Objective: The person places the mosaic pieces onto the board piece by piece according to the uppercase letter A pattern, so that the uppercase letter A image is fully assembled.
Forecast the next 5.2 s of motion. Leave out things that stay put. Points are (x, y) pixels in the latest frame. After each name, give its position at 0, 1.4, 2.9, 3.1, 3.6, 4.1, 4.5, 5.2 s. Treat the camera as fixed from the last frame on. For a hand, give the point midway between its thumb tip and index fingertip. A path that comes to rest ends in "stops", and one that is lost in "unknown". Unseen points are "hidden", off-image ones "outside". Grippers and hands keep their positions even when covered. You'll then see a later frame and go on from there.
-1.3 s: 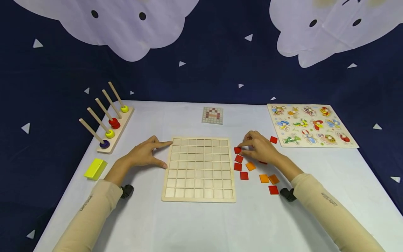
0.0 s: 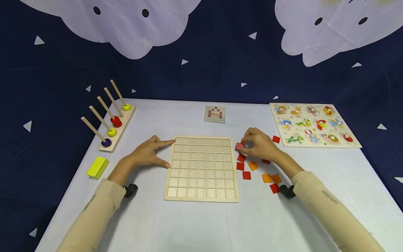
red square mosaic tile: (239, 146) (204, 142) stops
red square mosaic tile: (241, 158) (241, 158) (241, 158) (241, 158) (241, 157) (236, 152) (219, 150) (201, 149)
right hand: (242, 148) (206, 143) (228, 149) (239, 157) (243, 160) (239, 154) (222, 152) (203, 151)

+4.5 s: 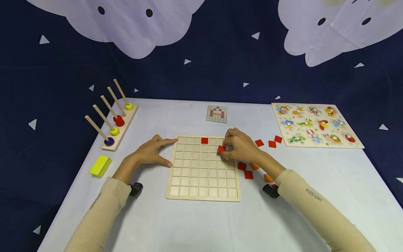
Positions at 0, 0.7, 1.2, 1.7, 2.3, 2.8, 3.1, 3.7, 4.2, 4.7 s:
red square mosaic tile: (221, 150) (203, 149) (197, 146) stops
red square mosaic tile: (242, 166) (242, 166) (242, 166) (242, 166) (242, 166) (242, 165) (242, 165) (243, 164) (227, 157) (211, 155)
right hand: (224, 152) (205, 150) (199, 148) (198, 149) (220, 154) (242, 163) (244, 168) (245, 166) (229, 160) (214, 157)

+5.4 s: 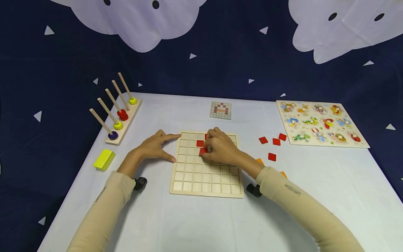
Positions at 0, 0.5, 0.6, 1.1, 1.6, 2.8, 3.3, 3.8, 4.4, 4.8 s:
red square mosaic tile: (203, 151) (192, 151) stops
red square mosaic tile: (253, 173) (253, 173) (253, 173) (253, 173) (253, 173) (249, 169) (228, 164) (207, 160) (193, 159) (190, 159)
right hand: (205, 153) (194, 151) (194, 152) (192, 151) (226, 153) (251, 172) (230, 166) (208, 162) (194, 160) (191, 161)

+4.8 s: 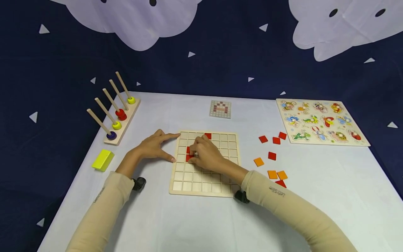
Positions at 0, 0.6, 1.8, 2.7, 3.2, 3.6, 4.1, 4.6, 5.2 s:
red square mosaic tile: (272, 156) (272, 156) (272, 156) (242, 155) (214, 162) (197, 166) (190, 166) stops
right hand: (190, 161) (214, 158) (275, 160) (243, 158) (216, 165) (198, 167) (192, 168) (189, 169) (232, 165)

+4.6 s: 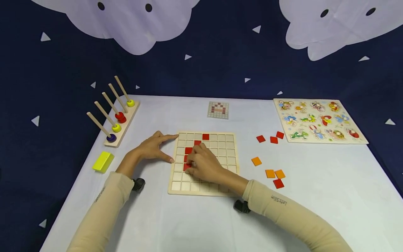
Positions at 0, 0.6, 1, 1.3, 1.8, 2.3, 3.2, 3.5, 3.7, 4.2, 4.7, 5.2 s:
red square mosaic tile: (278, 183) (278, 183) (278, 183) (278, 183) (278, 182) (259, 170) (223, 146) (215, 145) stops
right hand: (187, 169) (229, 165) (264, 174) (276, 184) (278, 185) (258, 172) (222, 147) (215, 146) (213, 146) (219, 143) (260, 137) (264, 143)

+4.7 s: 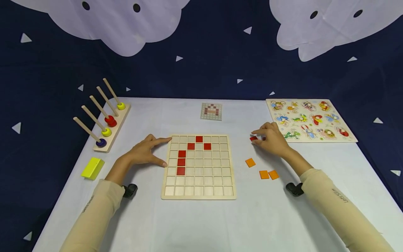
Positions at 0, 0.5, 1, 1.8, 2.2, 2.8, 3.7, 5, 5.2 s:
red square mosaic tile: (254, 139) (254, 142) (239, 145) (217, 154) stops
red square mosaic tile: (267, 140) (267, 140) (267, 140) (267, 140) (267, 140) (267, 140) (265, 143) (218, 161) (216, 161)
right hand: (253, 138) (258, 144) (243, 147) (220, 155) (219, 154) (257, 141) (267, 145) (219, 162) (218, 164)

